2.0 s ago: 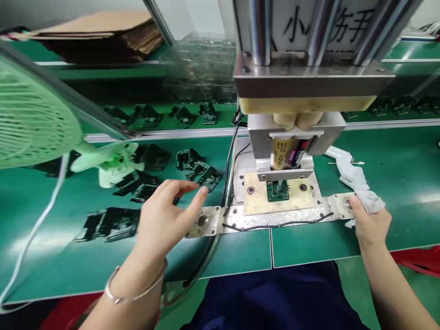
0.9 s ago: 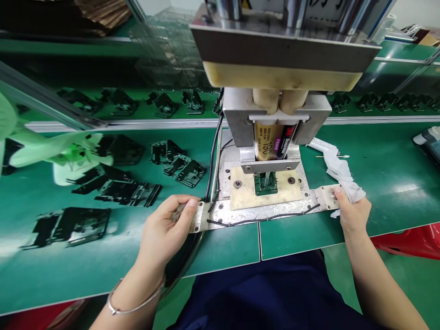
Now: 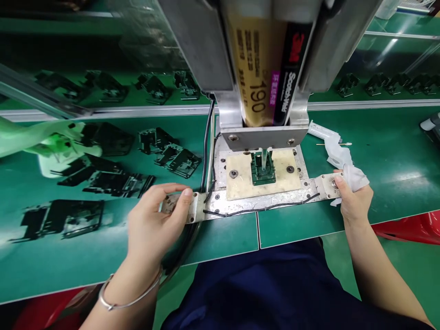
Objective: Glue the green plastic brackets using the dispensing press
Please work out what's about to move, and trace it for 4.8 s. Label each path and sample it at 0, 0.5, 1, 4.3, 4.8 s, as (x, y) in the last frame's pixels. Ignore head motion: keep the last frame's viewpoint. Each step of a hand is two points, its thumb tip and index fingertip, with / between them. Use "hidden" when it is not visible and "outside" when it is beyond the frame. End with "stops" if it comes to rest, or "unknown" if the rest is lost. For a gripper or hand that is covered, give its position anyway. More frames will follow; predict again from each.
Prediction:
crumpled white wiping cloth: (353, 180) (358, 179) (360, 181) hidden (358, 193)
left hand: (189, 190)/(186, 191) (266, 179)/(258, 160) (259, 177)/(256, 175) unknown

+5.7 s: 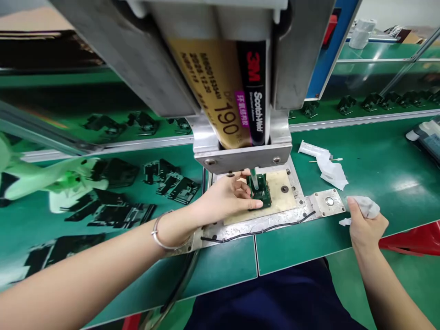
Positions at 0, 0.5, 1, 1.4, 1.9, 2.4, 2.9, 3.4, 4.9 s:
crumpled white wiping cloth: (364, 208) (347, 195) stops
left hand: (265, 203)/(254, 178) (192, 216)/(191, 197) (184, 222)/(191, 213) (184, 223)/(191, 214) (186, 222)/(192, 214) (186, 222)/(192, 214) (187, 222)/(192, 213) (187, 223)/(192, 213) (243, 214)/(226, 179)
right hand: (349, 198)/(349, 201) (325, 194)/(333, 190) stops

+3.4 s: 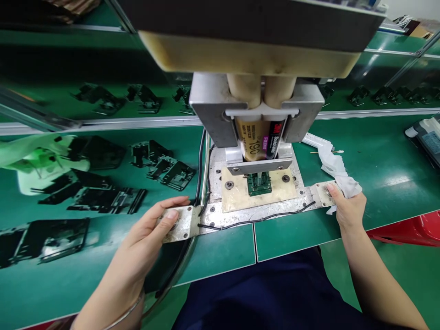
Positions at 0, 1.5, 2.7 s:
green plastic bracket: (259, 183) (259, 183) (260, 322)
crumpled white wiping cloth: (348, 188) (347, 188) (305, 294)
left hand: (182, 209)/(186, 200) (244, 202)/(225, 165) (277, 279)/(281, 296)
right hand: (326, 184)/(333, 181) (326, 184)/(332, 182) outside/(311, 305)

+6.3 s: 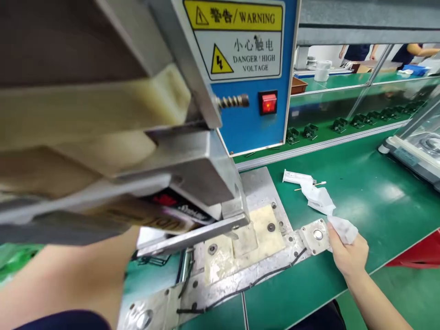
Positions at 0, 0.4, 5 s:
crumpled white wiping cloth: (343, 230) (347, 231) (324, 168)
right hand: (329, 224)/(327, 221) (330, 226)/(331, 223) (324, 171)/(324, 175)

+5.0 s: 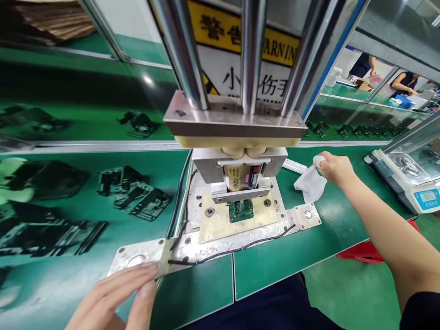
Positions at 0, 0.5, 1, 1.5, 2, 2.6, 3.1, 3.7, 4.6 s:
green plastic bracket: (241, 210) (241, 210) (241, 210) (241, 210) (242, 205) (245, 217) outside outside outside
crumpled white wiping cloth: (318, 163) (293, 182) (341, 206) (326, 212) (327, 213) (326, 212) (322, 234) (311, 297) outside
flat white tissue: (311, 184) (296, 192) (300, 189) stops
right hand: (318, 166)/(317, 169) (302, 181)/(301, 187) (330, 202)/(332, 206) (311, 207)/(315, 203) stops

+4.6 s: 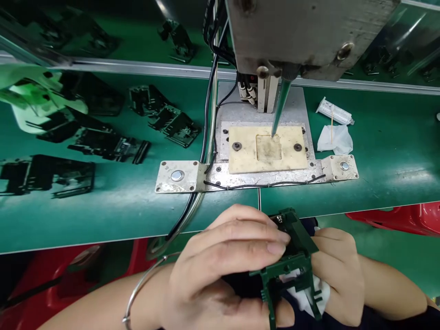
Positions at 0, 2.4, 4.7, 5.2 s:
green plastic bracket: hidden (224, 175) (262, 143) (262, 143)
crumpled white wiping cloth: (309, 291) (362, 181) (348, 160) (348, 161)
left hand: (294, 324)/(302, 248) (230, 165)/(229, 145) unknown
right hand: (303, 275)/(313, 295) (347, 172)/(346, 173) (333, 154)/(334, 156) (333, 155)/(334, 156)

